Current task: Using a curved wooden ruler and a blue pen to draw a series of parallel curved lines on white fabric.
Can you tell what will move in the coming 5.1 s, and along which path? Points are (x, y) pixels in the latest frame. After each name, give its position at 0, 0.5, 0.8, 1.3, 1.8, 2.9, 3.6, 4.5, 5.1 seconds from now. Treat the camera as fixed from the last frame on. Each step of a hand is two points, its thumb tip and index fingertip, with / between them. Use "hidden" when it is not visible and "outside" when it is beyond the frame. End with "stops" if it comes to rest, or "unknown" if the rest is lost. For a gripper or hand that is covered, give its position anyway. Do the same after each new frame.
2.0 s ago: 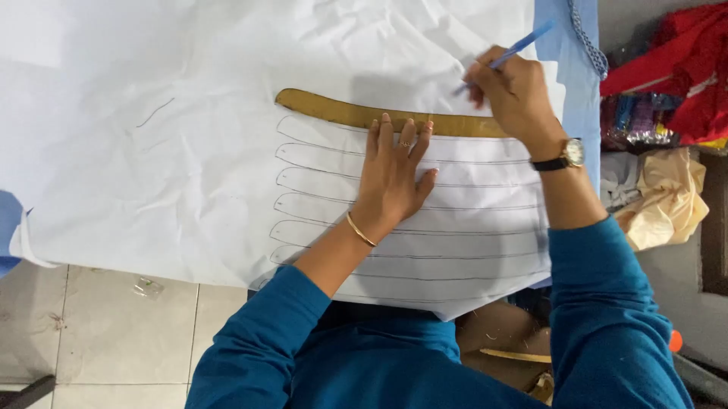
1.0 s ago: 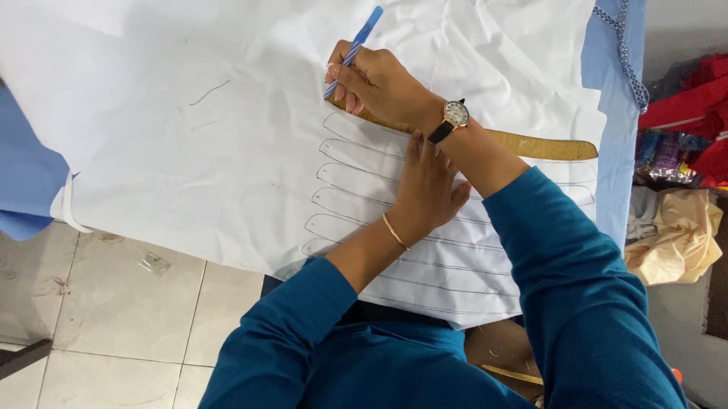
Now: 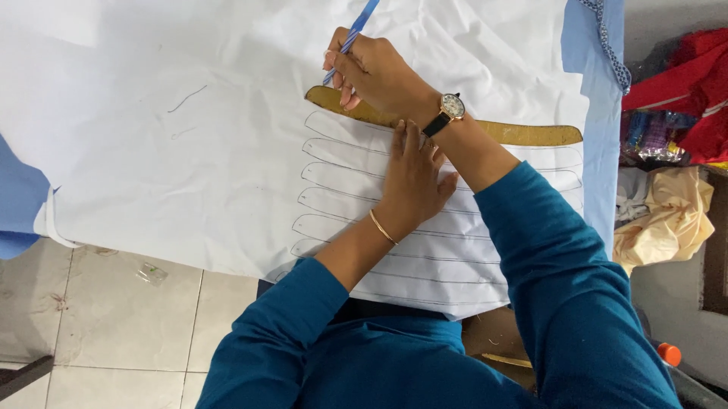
blue pen: (353, 38) (423, 70) (488, 87) (565, 104) (444, 99) (334, 80) (339, 82) (381, 85) (336, 77)
left hand: (458, 172)/(445, 133) (458, 172)/(449, 133) (458, 172)/(454, 128) (459, 174)/(455, 127) (457, 173)/(447, 141) (457, 173)/(440, 141) (452, 171)/(438, 153) (457, 173)/(448, 135) (456, 174)/(435, 145)
right hand: (333, 53)/(334, 71) (398, 85)/(404, 96) (461, 95)/(458, 111) (541, 113)/(549, 138) (417, 108)/(396, 108) (315, 94)/(316, 104) (315, 98)/(321, 108) (374, 106)/(378, 120) (318, 93)/(321, 104)

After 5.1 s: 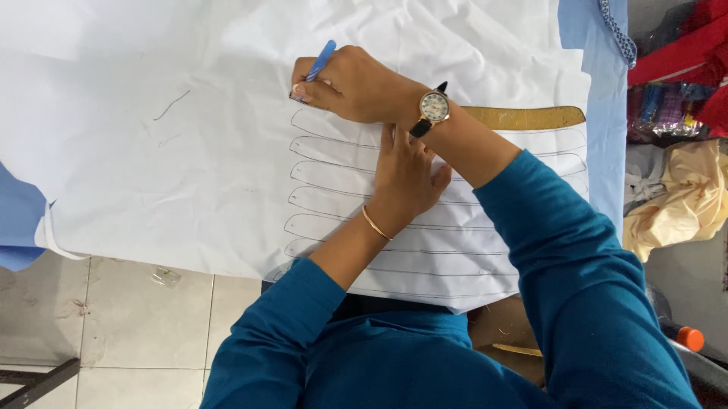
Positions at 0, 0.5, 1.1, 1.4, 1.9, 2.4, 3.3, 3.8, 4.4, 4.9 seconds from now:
blue pen: (315, 69) (374, 78) (487, 64) (486, 144) (486, 146) (490, 148) (518, 112) (515, 116) (464, 120) (431, 125)
left hand: (450, 162)/(429, 133) (452, 161)/(440, 122) (451, 161)/(443, 115) (454, 164)/(449, 117) (417, 131)/(433, 129) (383, 112)/(446, 121) (380, 111)/(442, 120) (380, 115)/(447, 122) (377, 121)/(430, 112) (385, 119)/(427, 114)
right hand: (297, 87)/(303, 98) (366, 100)/(377, 114) (454, 58)/(444, 57) (472, 132)/(472, 123) (483, 134)/(479, 127) (506, 142)/(489, 117) (484, 118)/(491, 118) (495, 117)/(492, 118) (444, 122)/(440, 122) (419, 123)/(414, 121)

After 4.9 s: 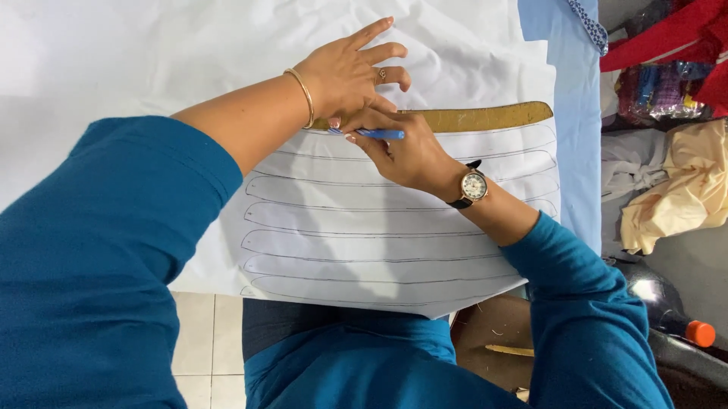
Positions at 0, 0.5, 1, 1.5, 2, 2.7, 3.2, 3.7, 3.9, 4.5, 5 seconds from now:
blue pen: (367, 133) (432, 122) (384, 139) (382, 139) (370, 143) (490, 114) (486, 121) (485, 127) (487, 127) (522, 115) (489, 129)
left hand: (340, 125)/(383, 117) (333, 124)/(389, 122) (336, 124)/(377, 117) (335, 125)/(379, 119) (334, 126)/(381, 119) (330, 125)/(406, 128) (354, 101)/(398, 123) (345, 106)/(430, 126) (366, 100)/(431, 131) (358, 98)/(436, 131) (362, 98)/(441, 127)
right hand: (355, 132)/(349, 130) (412, 126)/(409, 128) (368, 140)/(366, 137) (367, 138)/(365, 139) (357, 141)/(353, 142) (468, 120)/(466, 119) (491, 114)/(477, 107) (480, 124)/(479, 112) (487, 121)/(477, 113) (499, 107)/(492, 121) (466, 128)/(465, 136)

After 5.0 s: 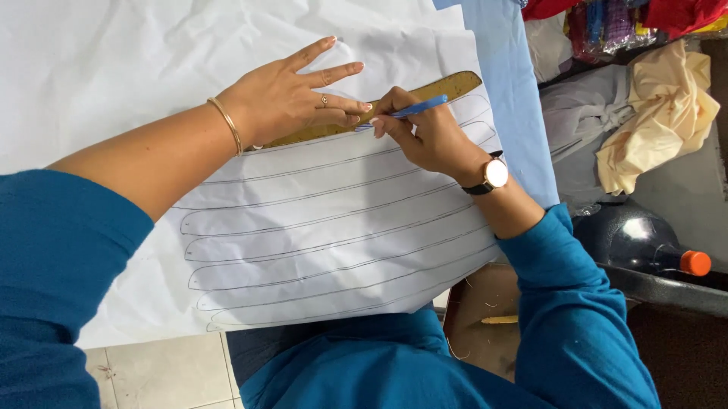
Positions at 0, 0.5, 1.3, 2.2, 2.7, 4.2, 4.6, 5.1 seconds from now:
blue pen: (402, 114) (476, 61) (429, 97) (440, 74) (444, 50) (445, 58) stops
left hand: (279, 106)/(365, 119) (285, 107)/(357, 125) (312, 123)/(339, 123) (386, 138)/(371, 102) (375, 142)/(364, 102) stops
right hand: (377, 119)/(381, 126) (452, 63)/(465, 91) (417, 89)/(435, 95) (436, 80)/(431, 69) (423, 41)/(412, 72) (423, 53)/(410, 59) stops

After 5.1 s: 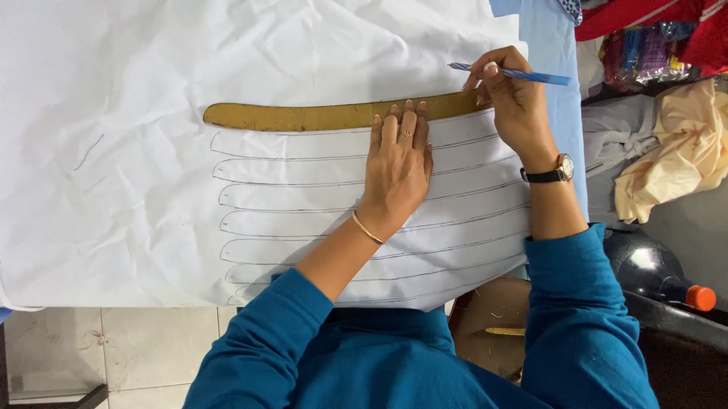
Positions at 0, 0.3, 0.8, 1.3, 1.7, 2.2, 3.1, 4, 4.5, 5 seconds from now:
blue pen: (510, 74) (509, 74) (508, 74) (519, 66) (531, 63) (530, 63) (518, 66) (497, 72) (432, 64) (516, 62)
left hand: (422, 145)/(421, 106) (422, 146)/(422, 106) (426, 148)/(422, 105) (424, 150)/(436, 112) (424, 151)/(435, 111) (424, 150)/(435, 112) (423, 152)/(443, 113) (424, 154)/(440, 113) (422, 152)/(432, 121) (424, 152)/(439, 113)
right hand: (489, 65)/(475, 73) (489, 65)/(474, 73) (488, 66)/(471, 78) (499, 60)/(476, 80) (517, 54)/(489, 71) (514, 56)/(487, 71) (497, 59)/(477, 88) (474, 66)/(462, 90) (406, 69)/(403, 92) (488, 60)/(488, 92)

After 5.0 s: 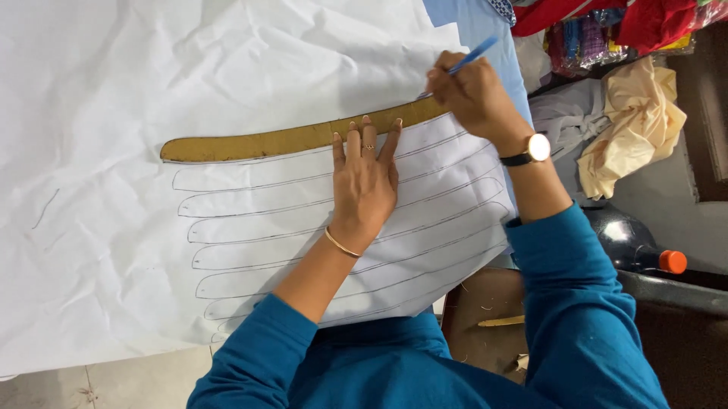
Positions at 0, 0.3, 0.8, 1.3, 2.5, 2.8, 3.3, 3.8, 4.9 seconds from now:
blue pen: (457, 67) (450, 66) (351, 81) (482, 67) (466, 125) (467, 125) (524, 72) (477, 79) (506, 69)
left hand: (388, 160)/(396, 122) (389, 162)/(398, 121) (386, 160)/(392, 132) (386, 161)/(398, 122) (358, 105)/(386, 131) (368, 101)/(401, 116) (375, 104)/(436, 123) (372, 95)/(415, 117) (368, 105)/(426, 126)
right hand: (431, 68)/(438, 97) (431, 82)/(430, 97) (327, 90)/(334, 114) (455, 66)/(454, 89) (460, 113)/(463, 121) (463, 114)/(460, 115) (506, 59)/(474, 93) (451, 79)/(441, 92) (483, 64)/(474, 82)

